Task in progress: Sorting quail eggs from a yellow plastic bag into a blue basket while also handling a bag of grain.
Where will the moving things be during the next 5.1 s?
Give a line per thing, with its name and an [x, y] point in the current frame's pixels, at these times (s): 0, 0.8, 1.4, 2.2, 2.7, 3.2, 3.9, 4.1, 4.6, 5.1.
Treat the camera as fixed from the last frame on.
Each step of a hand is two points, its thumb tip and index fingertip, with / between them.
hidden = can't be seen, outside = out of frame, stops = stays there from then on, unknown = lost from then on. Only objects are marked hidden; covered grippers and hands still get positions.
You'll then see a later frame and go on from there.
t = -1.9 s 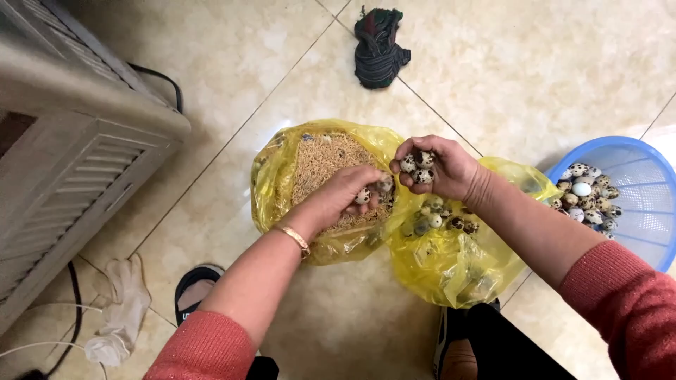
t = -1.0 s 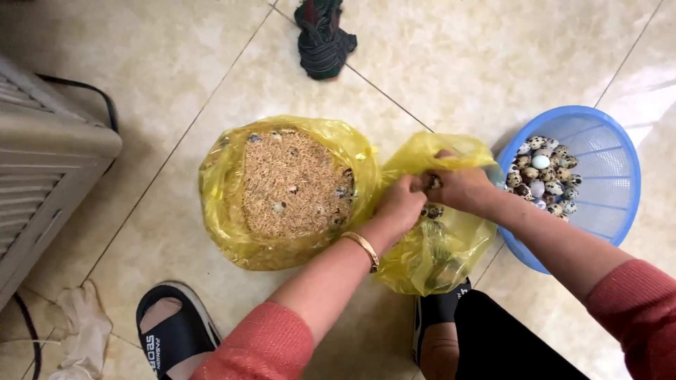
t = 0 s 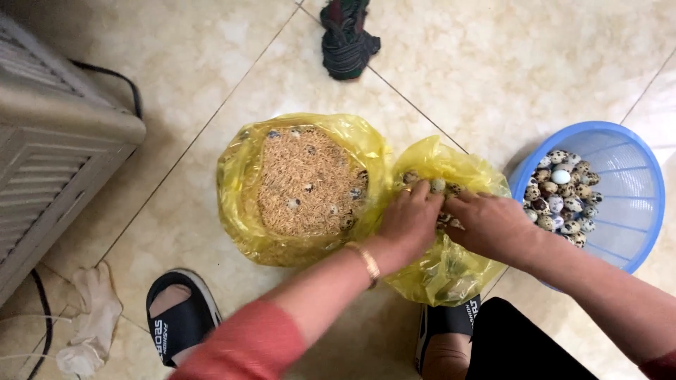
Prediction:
handful of speckled quail eggs: hidden hidden hidden hidden hidden hidden [375, 219] [375, 220] [375, 233] [371, 251]
left hand: [426, 219]/[436, 208] [396, 234]/[395, 230] [400, 251]/[398, 243] [358, 229]/[359, 225] [369, 236]/[368, 225] [370, 234]/[371, 224] [371, 228]/[379, 225] [371, 229]/[380, 225] [360, 214]/[373, 222] [372, 231]/[370, 226]
right hand: [444, 230]/[451, 215] [369, 176]/[367, 170] [371, 182]/[372, 170] [375, 211]/[374, 195] [383, 205]/[378, 191] [382, 216]/[381, 197] [385, 215]/[381, 198] [387, 216]/[384, 200] [379, 232]/[370, 207] [375, 200]/[360, 193]

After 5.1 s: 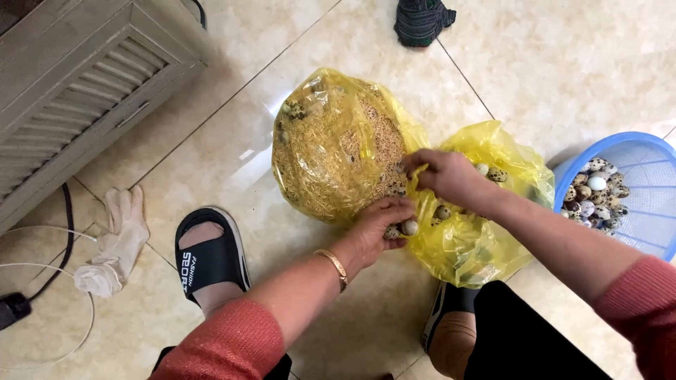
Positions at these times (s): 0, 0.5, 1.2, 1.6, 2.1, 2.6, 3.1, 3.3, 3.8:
handful of speckled quail eggs: [402, 228] [400, 231] [398, 242] [385, 236] [384, 212] [399, 220] [483, 199] [465, 181] [461, 177]
handful of speckled quail eggs: [414, 178] [405, 168] [396, 191] [411, 190] [433, 189] [456, 180] [496, 177] [487, 179] [484, 180]
left hand: [412, 208]/[407, 203] [412, 212]/[407, 208] [411, 225]/[408, 223] [395, 215]/[394, 212] [384, 186]/[404, 187] [406, 197]/[419, 195] [494, 215]/[493, 204] [476, 219]/[483, 211] [468, 214]/[477, 209]
right hand: [419, 177]/[404, 169] [405, 185]/[408, 167] [396, 203]/[399, 182] [419, 193]/[399, 177] [414, 171]/[416, 178] [438, 178]/[427, 169] [485, 192]/[497, 187] [488, 186]/[487, 167] [484, 194]/[486, 170]

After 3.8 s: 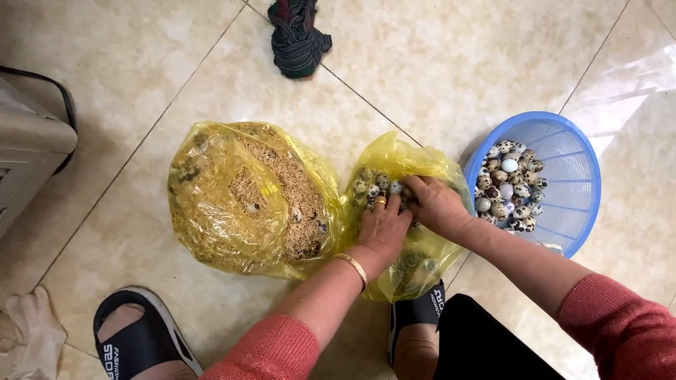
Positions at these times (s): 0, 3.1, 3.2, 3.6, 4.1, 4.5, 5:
yellow plastic bag of grain husks: [254, 198] [254, 198] [254, 198] [254, 198] [254, 198] [245, 159] [247, 165]
left hand: [397, 229]/[404, 221] [297, 166]/[297, 145] [297, 183]/[297, 160] [283, 327]/[280, 281] [247, 236]/[254, 231] [250, 204]/[269, 195] [226, 214]/[231, 210]

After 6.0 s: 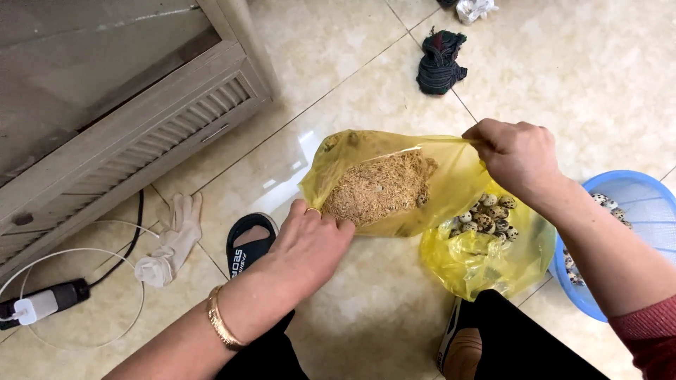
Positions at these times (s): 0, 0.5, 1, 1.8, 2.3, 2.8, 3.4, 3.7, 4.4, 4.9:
handful of speckled quail eggs: hidden hidden hidden hidden [403, 227] [414, 225] [435, 213] [408, 168] [403, 165] [429, 181]
left hand: [320, 249]/[334, 237] [331, 194]/[336, 187] [347, 193]/[347, 203] [398, 209]/[385, 222] [388, 210]/[385, 222] [401, 217]/[404, 218] [409, 231]/[410, 219] [418, 212]/[413, 209] [388, 161]/[390, 165] [387, 150]/[389, 153]
right hand: [483, 141]/[473, 138] [436, 157]/[432, 143] [449, 205]/[446, 190] [416, 223]/[421, 207] [406, 226]/[405, 220] [404, 239]/[419, 222] [415, 195]/[420, 199] [405, 181]/[399, 163] [404, 175]/[407, 164] [420, 166]/[415, 175]

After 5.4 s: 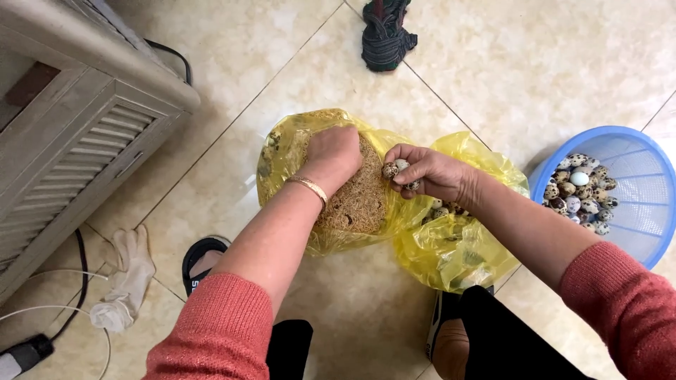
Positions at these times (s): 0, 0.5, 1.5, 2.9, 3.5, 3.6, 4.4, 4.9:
handful of speckled quail eggs: [400, 173] [401, 181] [414, 185] [478, 198] [472, 201] [471, 200] hidden hidden
pair of grayish quail eggs: hidden [362, 168] [355, 169] [462, 203] [471, 208] [471, 212] hidden hidden
left hand: [348, 151]/[346, 146] [373, 161]/[377, 153] [359, 141]/[373, 153] [481, 176]/[472, 188] [491, 179]/[468, 182] [492, 184]/[469, 184] [366, 276]/[369, 266] [349, 230]/[355, 227]
right hand: [397, 180]/[387, 162] [401, 173]/[385, 163] [420, 138]/[388, 170] [474, 208]/[471, 193] [472, 214]/[472, 195] [480, 215]/[478, 188] [390, 224]/[389, 221] [389, 216]/[391, 209]

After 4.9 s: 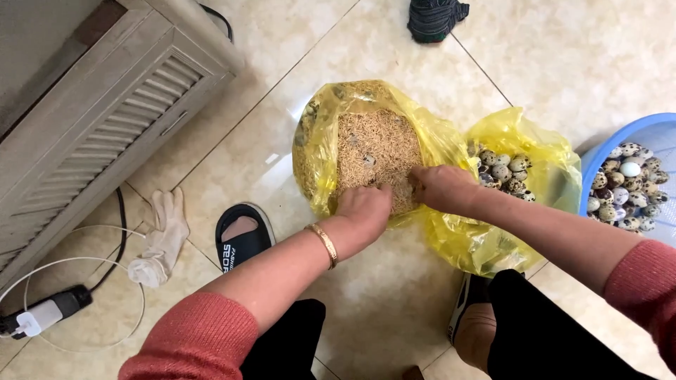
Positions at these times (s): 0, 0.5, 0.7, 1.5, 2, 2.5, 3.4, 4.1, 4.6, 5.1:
handful of speckled quail eggs: hidden [407, 191] [405, 191] hidden hidden [408, 204] [402, 197] [382, 197] [406, 201] [414, 194]
left hand: [378, 203]/[384, 200] [381, 202]/[384, 209] [380, 205]/[381, 212] [392, 223]/[387, 214] [386, 221]/[389, 222] [373, 187]/[367, 180] [365, 174]/[361, 171] [369, 183]/[368, 180] [369, 179]/[374, 166] [367, 143]/[388, 152]
right hand: [419, 192]/[420, 186] [412, 199]/[417, 190] [407, 205]/[412, 188] [416, 201]/[414, 197] [410, 216]/[420, 202] [407, 218]/[414, 202] [390, 209]/[386, 190] [376, 208]/[381, 189] [409, 185]/[382, 186] [422, 149]/[385, 170]

